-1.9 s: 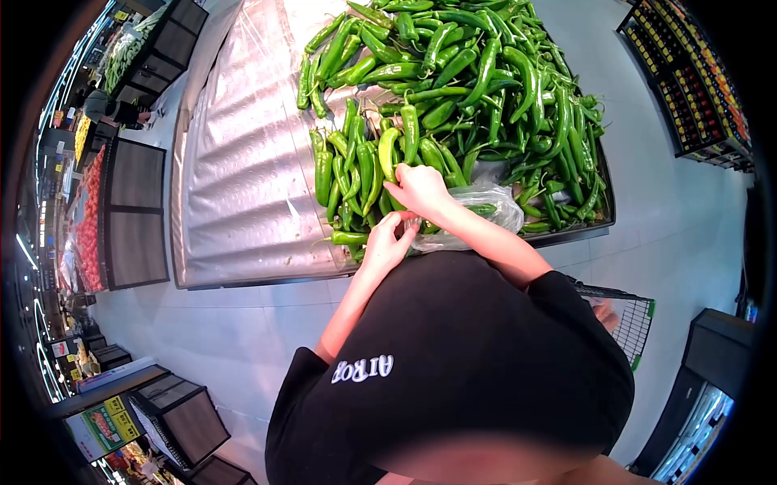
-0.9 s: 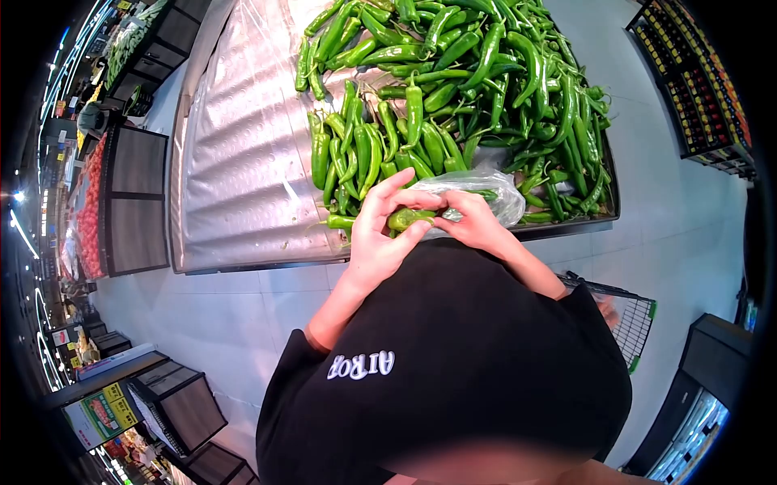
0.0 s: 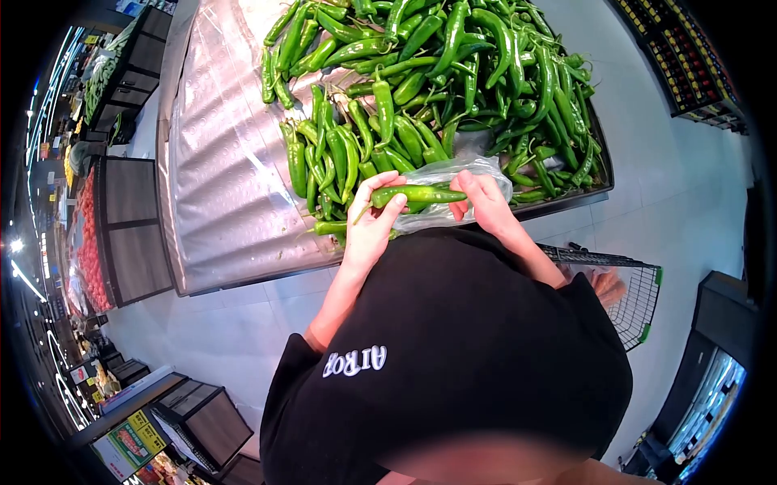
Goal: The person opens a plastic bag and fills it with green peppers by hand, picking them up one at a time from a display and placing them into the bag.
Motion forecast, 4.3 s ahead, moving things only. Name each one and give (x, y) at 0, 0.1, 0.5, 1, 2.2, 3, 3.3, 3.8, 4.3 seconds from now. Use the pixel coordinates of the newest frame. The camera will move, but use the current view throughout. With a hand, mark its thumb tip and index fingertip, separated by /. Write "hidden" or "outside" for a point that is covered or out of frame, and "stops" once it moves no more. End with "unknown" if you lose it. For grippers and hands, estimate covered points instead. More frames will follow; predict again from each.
clear plastic bag: (449, 192) (449, 192) (442, 192) (437, 189) (433, 197) (409, 203) (409, 203) (409, 203) (425, 207)
light green pepper: (418, 194) (423, 191) (450, 190) (439, 201) hidden hidden hidden hidden hidden
straight green pepper: (385, 109) (385, 109) (385, 109) (385, 109) (385, 109) (386, 178) (392, 197) (387, 205) (432, 183)
left hand: (402, 196)/(395, 174) (409, 199)/(405, 178) (416, 224)/(417, 197) (412, 218)/(414, 212) (402, 217)/(404, 211) (380, 200)/(357, 166) (386, 210)/(368, 174) (370, 211)/(360, 183) (413, 225)/(406, 203)
right hand: (456, 171)/(461, 208) (455, 175)/(462, 202) (487, 168)/(504, 184) (472, 191)/(481, 196) (423, 203)/(424, 198) (427, 183)/(416, 169) (429, 193)/(422, 170) (426, 187)/(429, 217) (462, 165)/(454, 170)

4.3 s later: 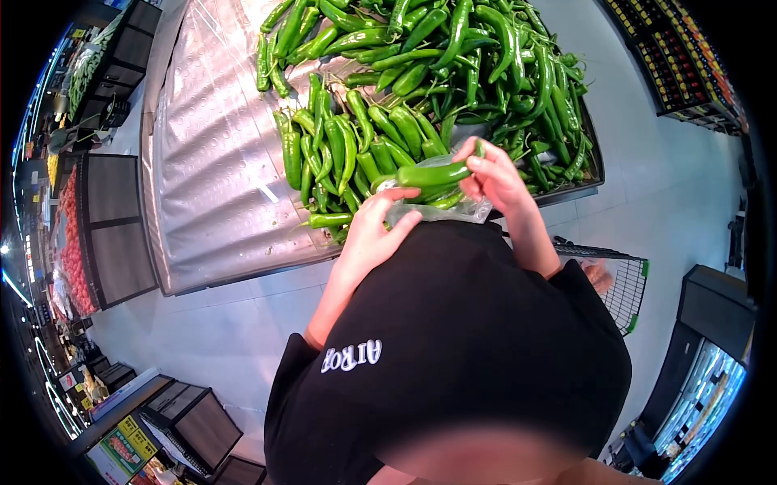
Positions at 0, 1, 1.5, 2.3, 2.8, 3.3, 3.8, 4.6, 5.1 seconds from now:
straight green pepper: (435, 175) (420, 190) hidden hidden hidden hidden hidden hidden hidden
tapered green pepper: (334, 148) (334, 148) (342, 137) (385, 187) (394, 187) (418, 183) (462, 192) hidden hidden
left hand: (419, 216)/(411, 194) (377, 199)/(374, 196) (350, 141)/(328, 138) (393, 191)/(382, 173) (385, 195)/(367, 169) (403, 192)/(393, 174) (409, 218)/(406, 210) (360, 171)/(357, 168) (316, 131)/(306, 126)
right hand: (470, 157)/(460, 161) (435, 200)/(434, 192) (428, 207)/(430, 202) (422, 195)/(420, 184) (431, 194)/(428, 195) (467, 164)/(464, 195) (499, 173)/(504, 191) (442, 192)/(442, 187) (433, 198)/(437, 194)

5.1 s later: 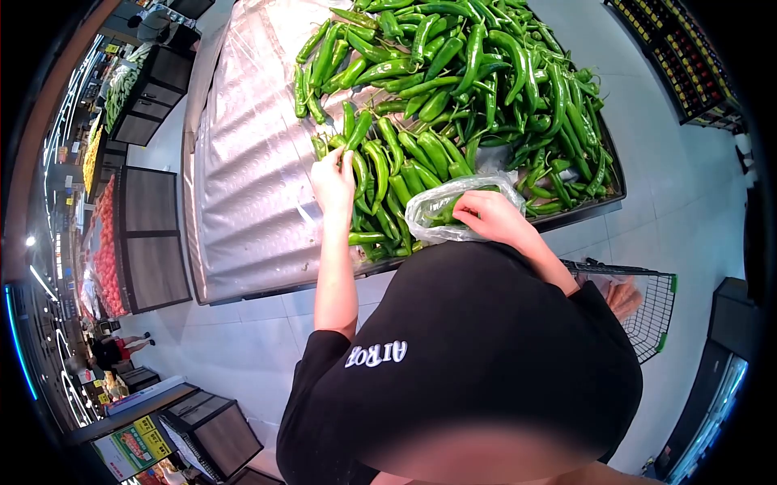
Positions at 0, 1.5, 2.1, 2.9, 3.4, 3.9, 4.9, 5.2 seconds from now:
dark green pepper: (358, 131) (429, 201) (456, 204) hidden hidden hidden hidden hidden
thick green pepper: (329, 180) (329, 180) (329, 180) (329, 180) (329, 180) (329, 180) (308, 173) (346, 215)
left hand: (350, 155)/(341, 150) (375, 212)/(370, 212) (410, 216)/(403, 222) (430, 234)/(420, 231) (418, 224)/(402, 229) (435, 248)/(413, 199) (319, 176)/(287, 161) (350, 217)/(317, 203)
right hand: (457, 215)/(461, 211) (470, 192)/(463, 193) (484, 175)/(494, 207) (488, 198)/(491, 184) (505, 177)/(505, 153) (493, 230)/(481, 180) (466, 219)/(467, 206) (457, 230)/(453, 214)

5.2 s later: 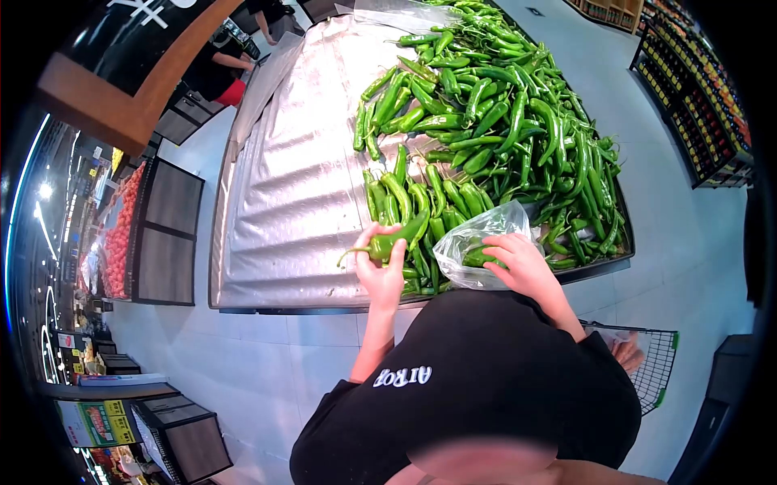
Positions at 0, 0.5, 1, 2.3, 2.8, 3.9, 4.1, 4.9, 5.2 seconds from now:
clear plastic bag: (482, 244) (494, 266) stops
thick green pepper: (396, 240) (434, 284) (463, 288) (472, 273) (506, 248) (485, 250) (492, 250) (505, 248) (512, 240)
left hand: (401, 242)/(374, 224) (436, 287)/(421, 259) (456, 283)/(456, 265) (439, 261)/(447, 256) (461, 237)/(468, 229) (451, 241)/(460, 225) (450, 248)/(458, 234) (457, 244)/(473, 234) (472, 248)/(474, 236)
right hand: (489, 267)/(488, 252) (470, 295)/(468, 264) (484, 297)/(485, 287) (498, 285)/(501, 271) (539, 250)/(528, 243) (517, 264)/(508, 253) (519, 266)/(518, 240) (543, 232)/(548, 265) (553, 226)/(540, 251)

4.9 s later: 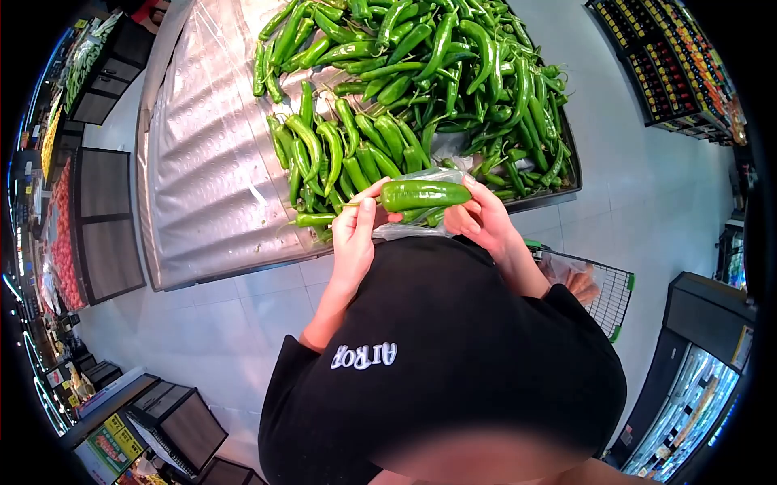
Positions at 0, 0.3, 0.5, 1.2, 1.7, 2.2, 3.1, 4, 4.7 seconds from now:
clear plastic bag: (420, 213) (420, 213) (416, 208) (419, 200) (418, 182) (418, 195) (417, 198) (418, 198) (434, 192)
thick green pepper: (425, 194) (433, 184) (460, 189) (430, 194) (440, 203) (420, 188) hidden hidden hidden
long-stemmed green pepper: (300, 155) (300, 155) (300, 155) (300, 155) (300, 155) (300, 155) (300, 155) (251, 163) (424, 201)
left hand: (364, 197)/(386, 180) (386, 197)/(389, 180) (379, 203)/(363, 178) (369, 191)/(361, 204) (357, 174)/(361, 184) (358, 182)/(360, 190) (364, 199)/(359, 190) (269, 180)/(279, 190) (398, 219)/(396, 197)
right hand: (471, 174)/(478, 211) (483, 168)/(467, 196) (497, 193)/(492, 213) (480, 175)/(459, 185) (482, 196)/(469, 208) (458, 192)/(463, 183) (443, 198)/(442, 187) (441, 211)/(440, 206) (423, 226)/(425, 213)

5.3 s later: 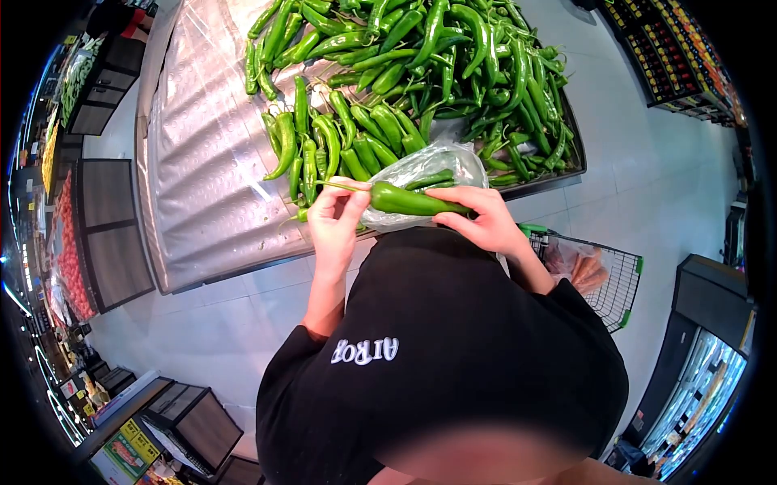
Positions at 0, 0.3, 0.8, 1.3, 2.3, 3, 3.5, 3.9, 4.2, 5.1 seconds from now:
clear plastic bag: (427, 182) (427, 182) (427, 182) (424, 186) (418, 191) (414, 194) (416, 191) (417, 190) (417, 192) (433, 183)
long-stemmed green pepper: (415, 202) (409, 204) (424, 200) (467, 176) (418, 184) hidden hidden hidden hidden hidden
curved green pepper: (342, 118) (342, 118) (342, 118) (342, 118) (342, 118) (342, 118) (342, 118) (335, 111) (327, 122) (399, 203)
left hand: (364, 193)/(362, 187) (346, 195)/(351, 200) (375, 203)/(368, 217) (377, 201)/(352, 170) (370, 194)/(373, 188) (333, 178)/(321, 170) (354, 147)/(346, 144) (343, 139)/(336, 144) (339, 149)/(344, 150) (404, 208)/(390, 184)
right hand: (438, 217)/(430, 193) (461, 199)/(450, 194) (470, 170)/(475, 204) (502, 156)/(515, 170) (434, 202)/(437, 195) (442, 204)/(445, 201) (438, 208)/(441, 204) (441, 208)/(444, 204) (427, 209)/(426, 201) (420, 213)/(400, 200)

